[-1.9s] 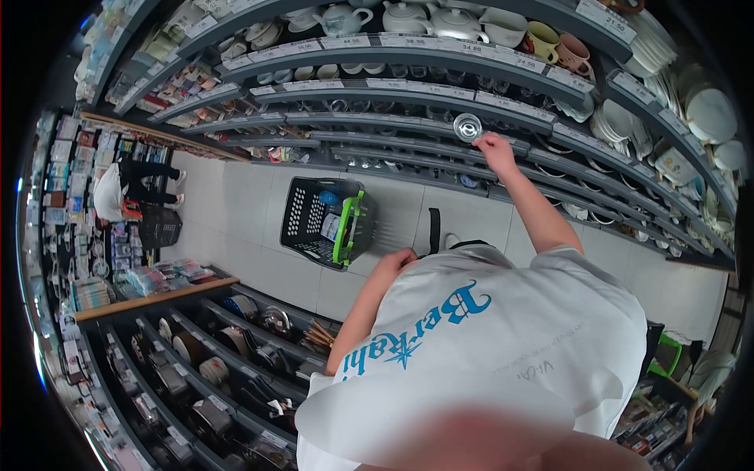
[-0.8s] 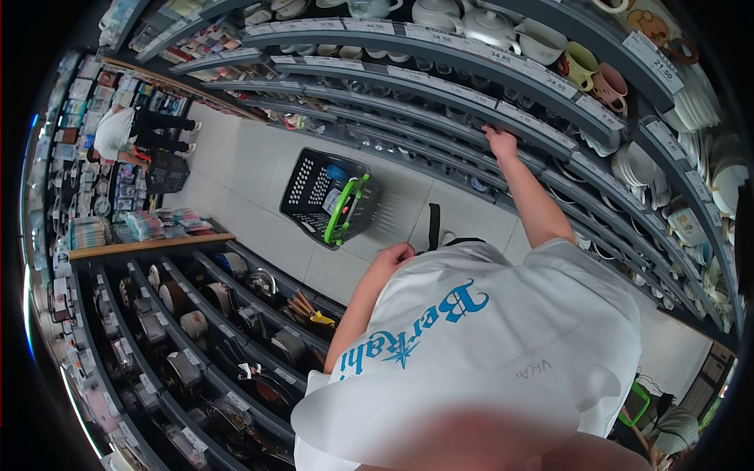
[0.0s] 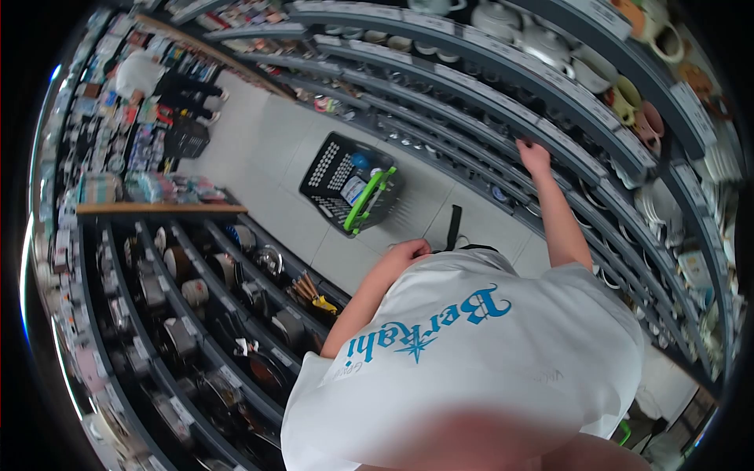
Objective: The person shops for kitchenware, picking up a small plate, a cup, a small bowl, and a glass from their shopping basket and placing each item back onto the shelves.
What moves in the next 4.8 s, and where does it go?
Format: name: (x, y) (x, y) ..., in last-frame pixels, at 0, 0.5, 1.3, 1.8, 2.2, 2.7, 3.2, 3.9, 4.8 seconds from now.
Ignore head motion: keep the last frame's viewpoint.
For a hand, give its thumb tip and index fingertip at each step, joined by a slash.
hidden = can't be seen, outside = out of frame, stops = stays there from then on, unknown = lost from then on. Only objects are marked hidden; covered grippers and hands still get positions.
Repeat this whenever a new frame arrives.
clear bottle with purple lid: hidden (378, 174) (378, 174) (378, 174) (378, 174) (373, 175) (320, 176) (301, 161) (309, 115)
black shopping basket with green handle: (350, 184) (350, 184) (338, 185) (330, 183) (327, 180) (325, 179) (323, 176) (315, 170) (296, 155)
left hand: (431, 255)/(425, 254) (415, 256)/(411, 253) (333, 235)/(335, 230) (362, 220)/(357, 218) (363, 224)/(361, 225) (357, 225)/(354, 221) (364, 220)/(361, 220) (344, 204)/(339, 206) (308, 182)/(305, 187)
right hand: (517, 142)/(521, 140) (454, 207)/(448, 198) (374, 203)/(372, 204) (359, 206)/(361, 203) (376, 179)/(370, 175) (375, 177)/(372, 177) (330, 174)/(318, 171) (313, 169)/(306, 151) (320, 123)/(316, 105)

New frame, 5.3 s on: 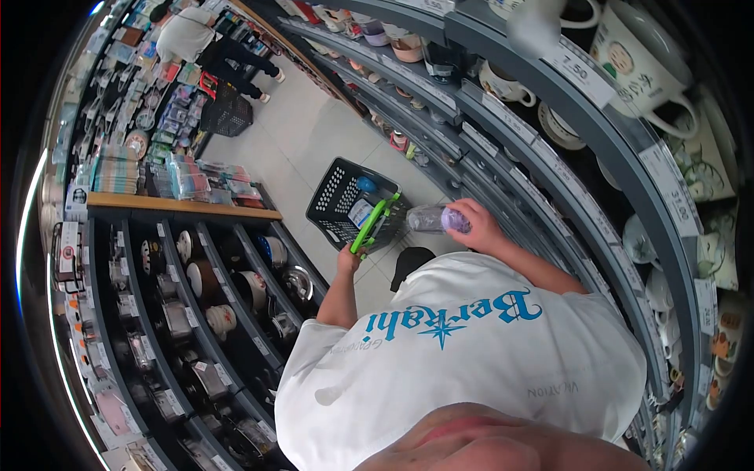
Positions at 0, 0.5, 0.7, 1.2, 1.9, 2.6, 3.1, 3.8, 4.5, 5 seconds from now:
clear bottle with purple lid: (438, 219) (411, 177) (392, 161) (415, 145) (449, 132) hidden hidden hidden hidden hidden
black shopping basket with green handle: (355, 208) (344, 199) (340, 168) (340, 168) (340, 168) (340, 168) (340, 168) (351, 203) (346, 206) (344, 213)
left hand: (363, 248)/(355, 245) (365, 236)/(353, 213) (376, 197)/(369, 162) (415, 157)/(418, 130) (452, 144)/(448, 122) (465, 136)/(462, 131) (455, 134)/(446, 121) (371, 230)/(356, 218) (374, 224)/(370, 225) (376, 226)/(373, 229)
right hand: (454, 232)/(452, 208) (425, 193)/(423, 169) (404, 177)/(404, 151) (407, 177)/(417, 143) (452, 182)/(463, 161) (468, 185)/(478, 164) (481, 192)/(489, 172) (451, 231)/(449, 222) (407, 274)/(416, 275) (395, 304)/(391, 295)

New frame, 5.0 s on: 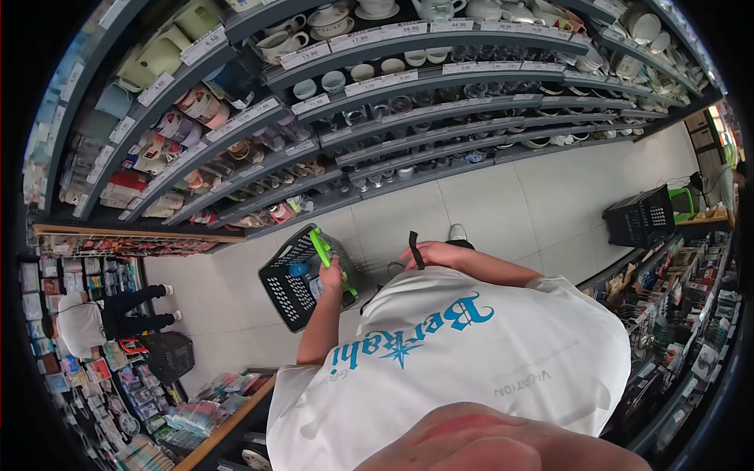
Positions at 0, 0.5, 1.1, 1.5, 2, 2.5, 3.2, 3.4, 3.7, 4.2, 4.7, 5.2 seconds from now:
black shopping basket with green handle: (306, 277) (323, 268) (348, 260) (363, 252) (372, 245) (381, 232) (395, 224) (406, 218) (424, 215) (438, 219) (474, 209) (482, 198)
left hand: (335, 254)/(336, 260) (340, 256)/(342, 265) (346, 254)/(329, 268) (347, 249)/(340, 263) (357, 228)/(350, 249) (373, 229)/(364, 244) (381, 220)/(375, 235) (393, 213)/(387, 229) (411, 198)/(399, 219) (424, 210)/(413, 226) (462, 199)/(453, 217) (473, 194)/(472, 209)
right hand: (412, 257)/(402, 260) (470, 228)/(457, 239) (534, 273)/(533, 276) (534, 275)/(532, 275) (552, 252)/(549, 257) (554, 206)/(552, 210) (550, 196)/(547, 197) (558, 195)/(554, 198) (571, 209)/(568, 213) (585, 222)/(582, 224) (592, 240)/(589, 244) (596, 226)/(592, 230)

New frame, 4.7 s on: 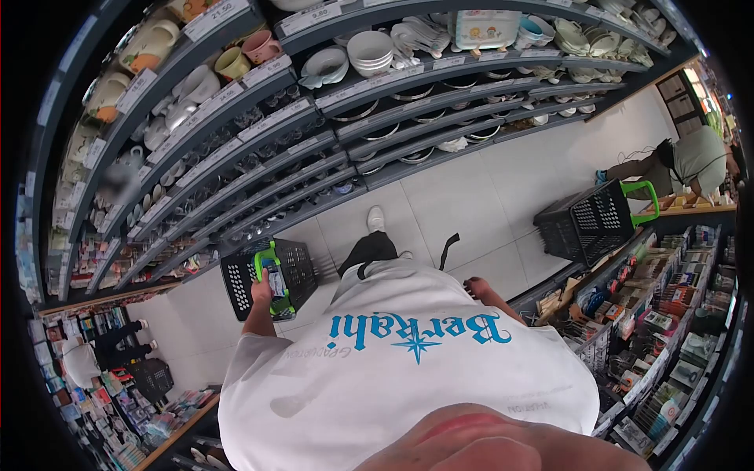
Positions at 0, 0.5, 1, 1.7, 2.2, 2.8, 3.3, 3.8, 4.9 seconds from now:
black shopping basket with green handle: (267, 279) (273, 271) (279, 267) (306, 249) (324, 237) (348, 222) (363, 217) (373, 206) (363, 210)
left hand: (263, 268)/(267, 281) (278, 259)/(281, 273) (279, 254)/(282, 266) (307, 232)/(309, 241) (336, 225)/(331, 228) (369, 222)/(361, 220) (377, 218)/(372, 215) (396, 205)/(392, 200) (401, 205)/(396, 200)
right hand: (463, 281)/(463, 284) (471, 263)/(470, 266) (474, 197)/(472, 200) (486, 188)/(485, 190) (502, 185)/(502, 188) (507, 174)/(507, 178) (520, 171)/(520, 176) (517, 176)/(517, 181) (520, 184)/(523, 185)

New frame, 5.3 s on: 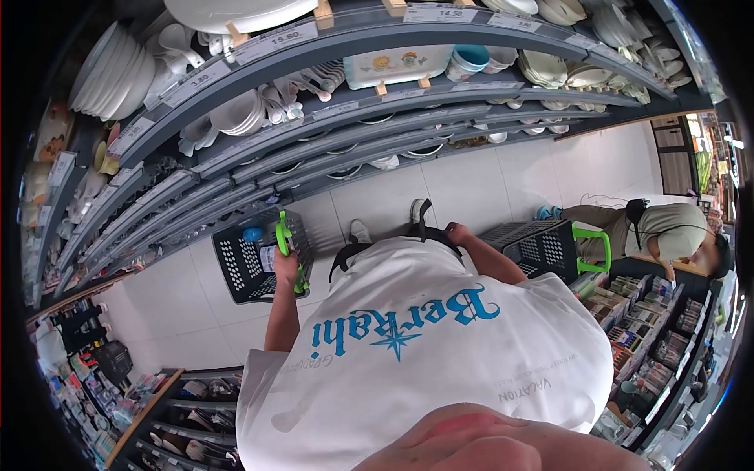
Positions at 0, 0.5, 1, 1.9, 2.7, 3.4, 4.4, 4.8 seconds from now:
black shopping basket with green handle: (260, 257) (285, 249) (314, 241) (326, 236) (310, 245) (299, 257) (283, 257) (286, 255)
left hand: (294, 253)/(290, 246) (314, 245)/(308, 242) (337, 238)/(329, 238) (348, 233)/(339, 236) (359, 255)/(350, 257) (358, 253)/(352, 256) (340, 248)/(331, 248) (339, 235)/(329, 234)
right hand: (440, 232)/(444, 231) (455, 222)/(457, 221) (468, 209)/(466, 209) (480, 195)/(483, 202) (459, 186)/(460, 188) (401, 186)/(403, 185) (422, 201)/(424, 200) (437, 202)/(439, 201)

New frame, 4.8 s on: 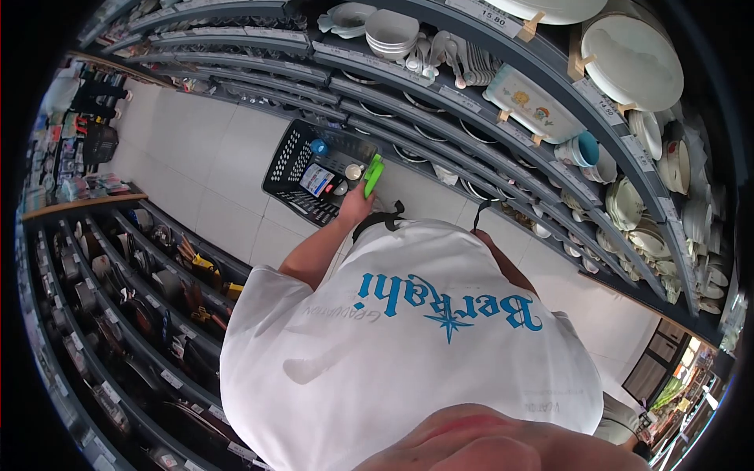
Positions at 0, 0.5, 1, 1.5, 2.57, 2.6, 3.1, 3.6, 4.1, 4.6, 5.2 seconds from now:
black shopping basket with green handle: (320, 172) (323, 178) (315, 177) (300, 172) (259, 166) (258, 166) (260, 165) (253, 162) (245, 164) (237, 166) (222, 162)
left hand: (375, 194)/(366, 187) (378, 188)/(368, 182) (366, 184)/(356, 181) (349, 178)/(340, 173) (306, 165)/(297, 166) (305, 164)/(295, 167) (305, 176)/(295, 180) (305, 172)/(296, 177) (299, 167)/(295, 169) (287, 161)/(285, 165) (269, 158)/(265, 162)
right hand: (463, 236)/(465, 237) (462, 234)/(463, 235) (463, 233)/(465, 233) (455, 225)/(455, 226) (415, 196)/(416, 193) (413, 195)/(414, 191) (356, 164)/(352, 153) (310, 163)/(300, 159) (302, 152)/(302, 152) (294, 151)/(294, 149) (272, 152)/(273, 149)

